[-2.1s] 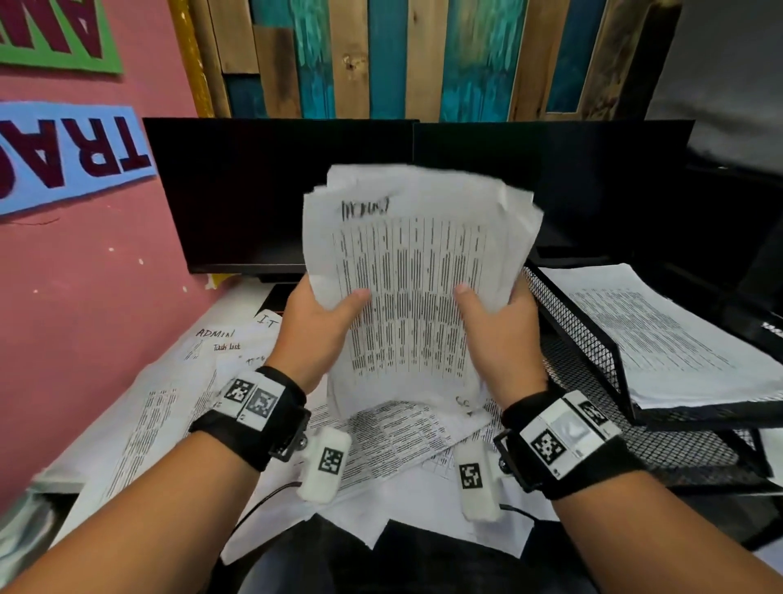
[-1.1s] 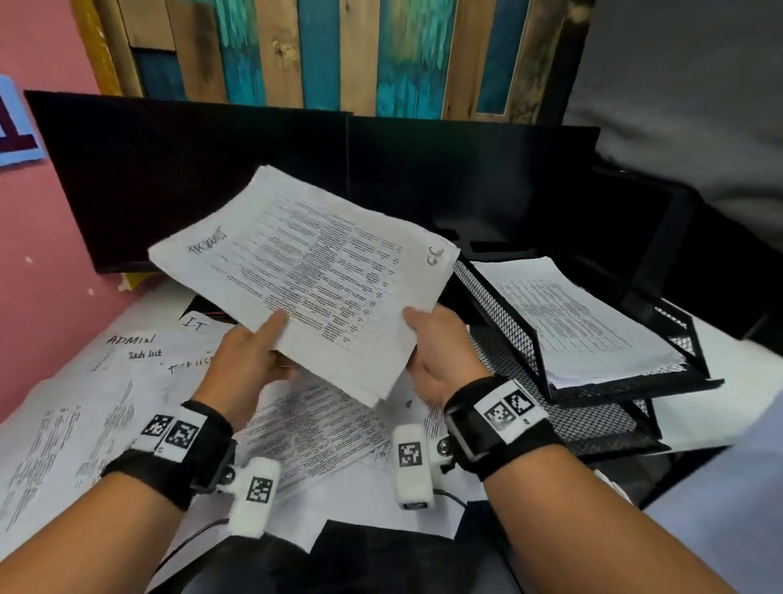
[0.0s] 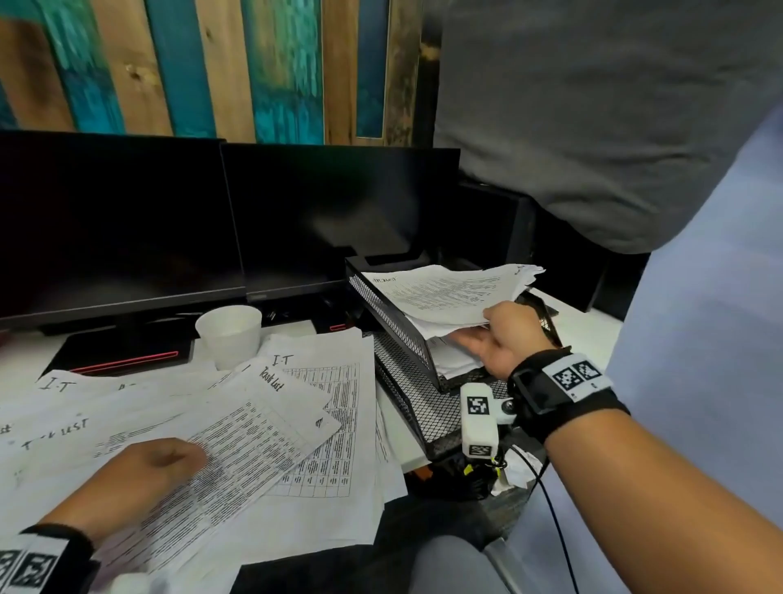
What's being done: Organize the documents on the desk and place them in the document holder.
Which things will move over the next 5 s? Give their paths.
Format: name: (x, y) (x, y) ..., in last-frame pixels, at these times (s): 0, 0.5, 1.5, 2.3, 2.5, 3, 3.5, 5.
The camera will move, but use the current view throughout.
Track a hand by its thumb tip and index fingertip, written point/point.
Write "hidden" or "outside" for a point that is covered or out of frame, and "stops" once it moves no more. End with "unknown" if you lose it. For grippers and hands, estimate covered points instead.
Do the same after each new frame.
thick stack of printed papers: (447, 294) (411, 312) stops
paper stack headed Admin: hidden hidden hidden hidden hidden (292, 325) (223, 246) (289, 383)
printed sheet headed Task list: (239, 459) (239, 459) (253, 420) (163, 421) (165, 445) (169, 439) (164, 428) (184, 451)
left hand: (204, 458)/(207, 458) (212, 463)/(214, 461) (184, 411)/(158, 372) (84, 432)/(93, 427) (80, 454)/(91, 445) (84, 446)/(90, 438) (84, 413)/(102, 405) (169, 404)/(166, 402)
right hand: (486, 326)/(476, 299) (431, 259)/(428, 237) (328, 369)/(311, 360) (308, 395)/(322, 372) (300, 406)/(302, 392) (335, 253)/(336, 256) (310, 137)/(305, 126) (345, 384)/(330, 377)

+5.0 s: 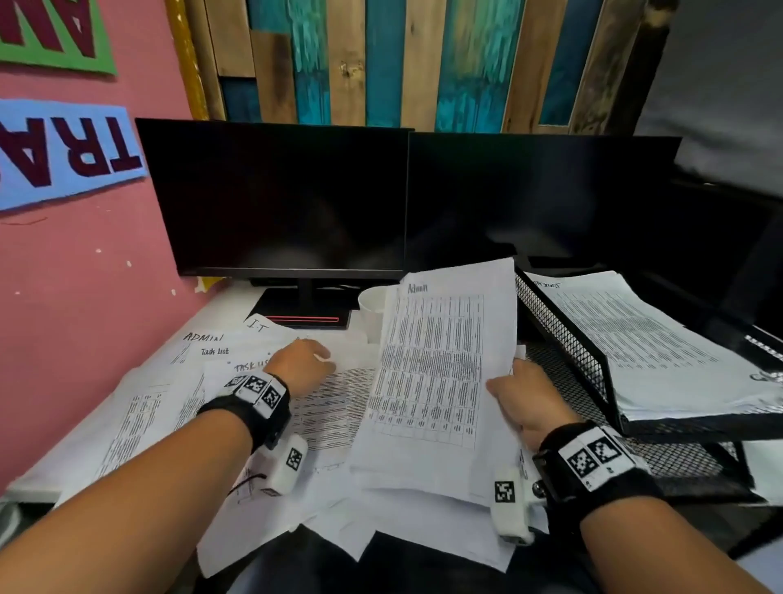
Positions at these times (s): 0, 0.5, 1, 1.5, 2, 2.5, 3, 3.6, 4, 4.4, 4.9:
paper stack headed Admin: (438, 374) (444, 386) (452, 381) (432, 361) (442, 378) (409, 391) (408, 409) (404, 408) (417, 399) (410, 405) (445, 403)
printed sheet headed Task list: (336, 404) (336, 404) (331, 395) (319, 309) (300, 285) (392, 386) (404, 404) (400, 404) (412, 394) hidden hidden
hole-punched sheet headed TASK LIST: hidden hidden hidden hidden hidden (247, 397) (247, 397) (263, 400) (254, 320) (350, 411) (442, 403)
left hand: (335, 365)/(332, 361) (353, 391)/(324, 346) (303, 348)/(309, 348) (255, 317)/(264, 322) (239, 307)/(244, 302) (334, 384)/(338, 384) (229, 376)/(220, 361) (214, 337)/(215, 345) (164, 256)/(179, 253) (284, 327)/(297, 323) (342, 360)/(339, 341)
right hand: (494, 390)/(479, 379) (503, 403)/(487, 389) (506, 401)/(489, 373) (476, 392)/(470, 359) (489, 403)/(481, 373) (460, 364)/(440, 363) (453, 407)/(443, 381) (449, 409)/(437, 386) (451, 404)/(435, 378) (447, 391)/(434, 376) (495, 384)/(479, 360)

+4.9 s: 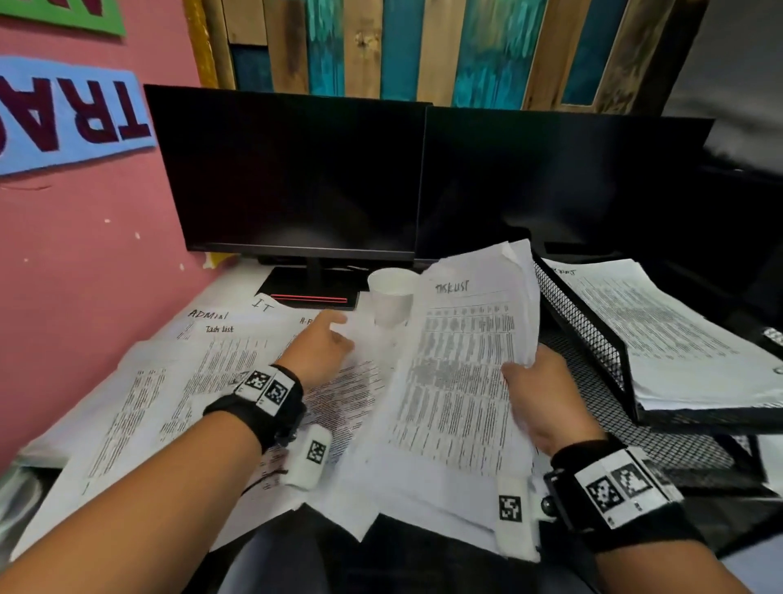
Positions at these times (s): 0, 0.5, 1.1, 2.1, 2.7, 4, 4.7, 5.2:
paper stack headed Admin: (455, 386) (453, 396) (448, 397) (421, 366) (436, 274) (482, 248) (666, 315) (651, 308)
left hand: (352, 340)/(349, 321) (344, 399)/(325, 360) (325, 365)/(314, 364) (360, 323)/(367, 324) (401, 276)/(385, 244) (378, 351)/(382, 347) (373, 401)/(370, 388) (356, 394)/(363, 390)
right hand: (508, 368)/(491, 344) (504, 388)/(491, 360) (498, 393)/(486, 373) (489, 335)/(471, 340) (518, 293)/(515, 265) (568, 324)/(561, 306) (749, 377)/(737, 373) outside

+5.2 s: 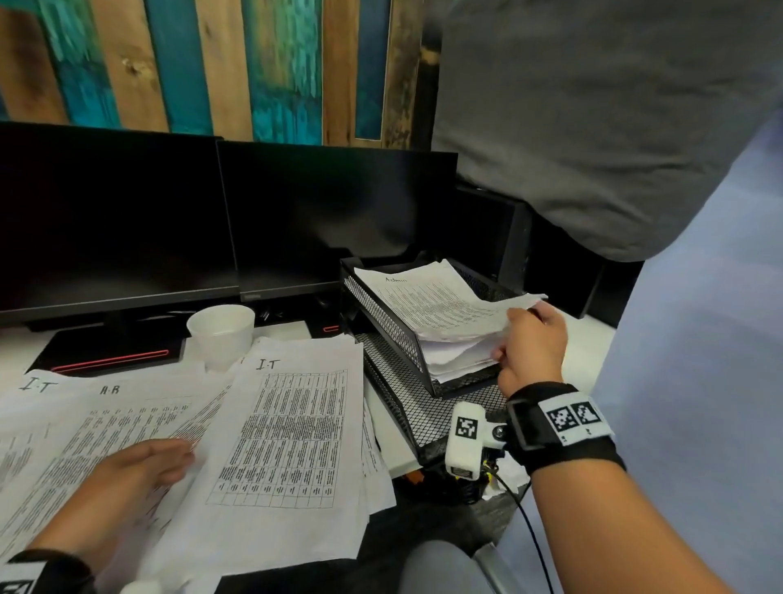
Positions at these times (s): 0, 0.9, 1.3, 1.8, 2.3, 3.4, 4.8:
paper stack headed Admin: (440, 300) (448, 315) stops
paper stack headed I.T: (284, 438) (284, 438) (259, 460) (236, 466) (226, 461) (225, 456) (199, 479)
left hand: (181, 455)/(190, 448) (185, 448)/(190, 445) (188, 445)/(190, 442) (165, 451)/(175, 439) (150, 459)/(162, 444) (139, 456)/(153, 443) (117, 457)/(120, 441)
right hand: (512, 315)/(524, 301) (325, 370)/(324, 358) (320, 415)/(304, 411) (338, 381)/(328, 371) (340, 399)/(338, 384) (317, 411)/(304, 415) (330, 386)/(324, 373)

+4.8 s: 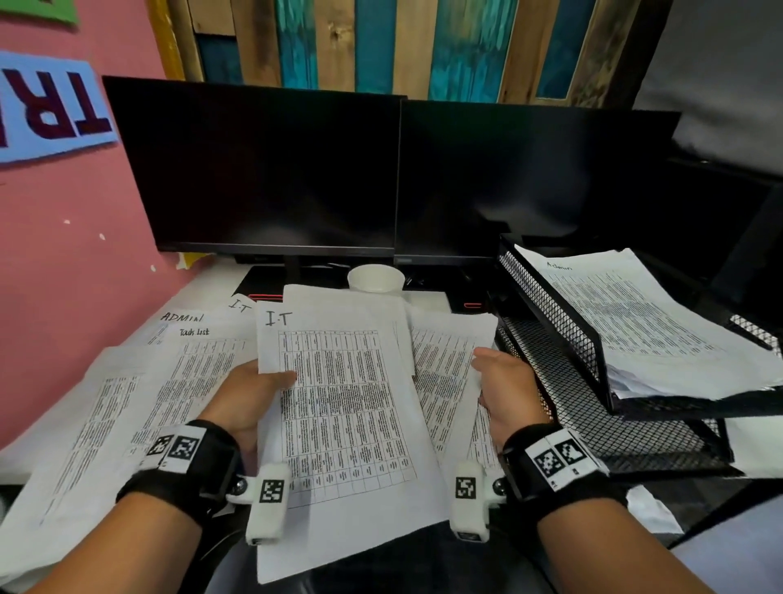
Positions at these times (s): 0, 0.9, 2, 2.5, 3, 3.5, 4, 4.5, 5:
paper stack headed I.T: (345, 416) (341, 419) (361, 423) (356, 418) (355, 418) (355, 395) (328, 390) (308, 429) (349, 417)
printed sheet headed ADMIN: hidden hidden hidden (428, 371) (428, 371) (425, 308) (429, 257) (398, 269) (362, 410)
left hand: (293, 380)/(295, 367) (292, 381)/(295, 365) (302, 391)/(306, 385) (293, 387)/(298, 382) (292, 390)/(298, 385) (287, 379)/(293, 371) (263, 367)/(268, 359) (266, 356)/(274, 344) (283, 351)/(306, 356)
right hand: (476, 365)/(470, 351) (494, 337)/(476, 330) (438, 369)/(432, 349) (469, 372)/(481, 344) (457, 375)/(472, 373) (462, 288)/(479, 303) (509, 194)/(483, 179) (522, 166)/(499, 168) (439, 299)/(454, 313)

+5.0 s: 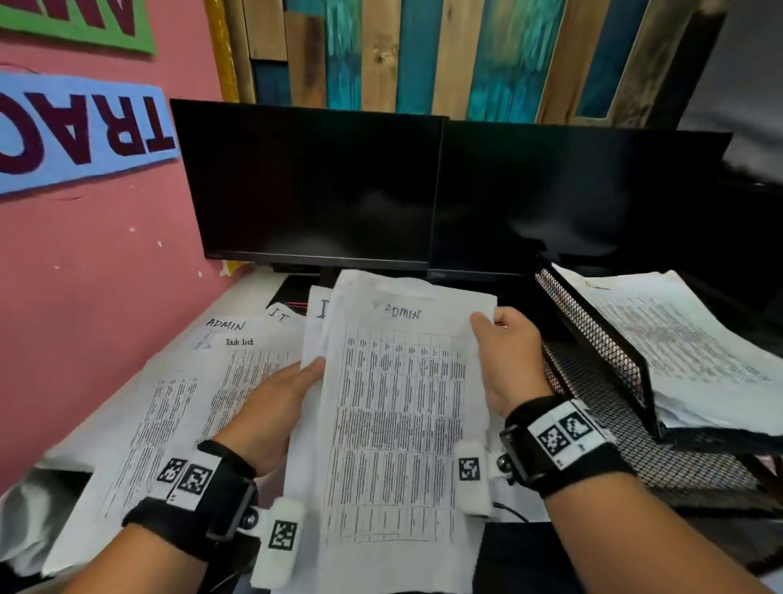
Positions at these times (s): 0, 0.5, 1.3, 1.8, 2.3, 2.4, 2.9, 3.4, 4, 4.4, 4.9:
paper stack headed I.T: (385, 429) (365, 432) (361, 428) (364, 429) (409, 374) (416, 350) (429, 341) (424, 334) (391, 336) (501, 375) (704, 469)
printed sheet headed ADMIN: (398, 423) (365, 420) (361, 422) (362, 429) hidden hidden hidden hidden hidden hidden hidden
printed sheet headed IT: (495, 358) (495, 358) (486, 357) (483, 270) (415, 362) (421, 344) (430, 341) (425, 334) (392, 337) (503, 376) (708, 470)
left hand: (325, 360)/(345, 365) (311, 388)/(310, 384) (301, 394)/(304, 389) (316, 373)/(317, 367) (349, 323)/(366, 327) (371, 319)/(375, 316) (390, 300)/(383, 267) (384, 336)/(387, 316) (373, 362)/(383, 354) (365, 404)/(371, 405) (372, 425)/(378, 426)
right hand: (477, 316)/(493, 330) (511, 360)/(515, 344) (517, 340)/(515, 341) (561, 256)/(558, 251) (477, 349)/(476, 325) (481, 331)/(471, 301) (499, 302)/(508, 276) (480, 331)/(491, 304) (474, 401)/(465, 388) (589, 449)/(578, 428) (780, 533)/(774, 512)

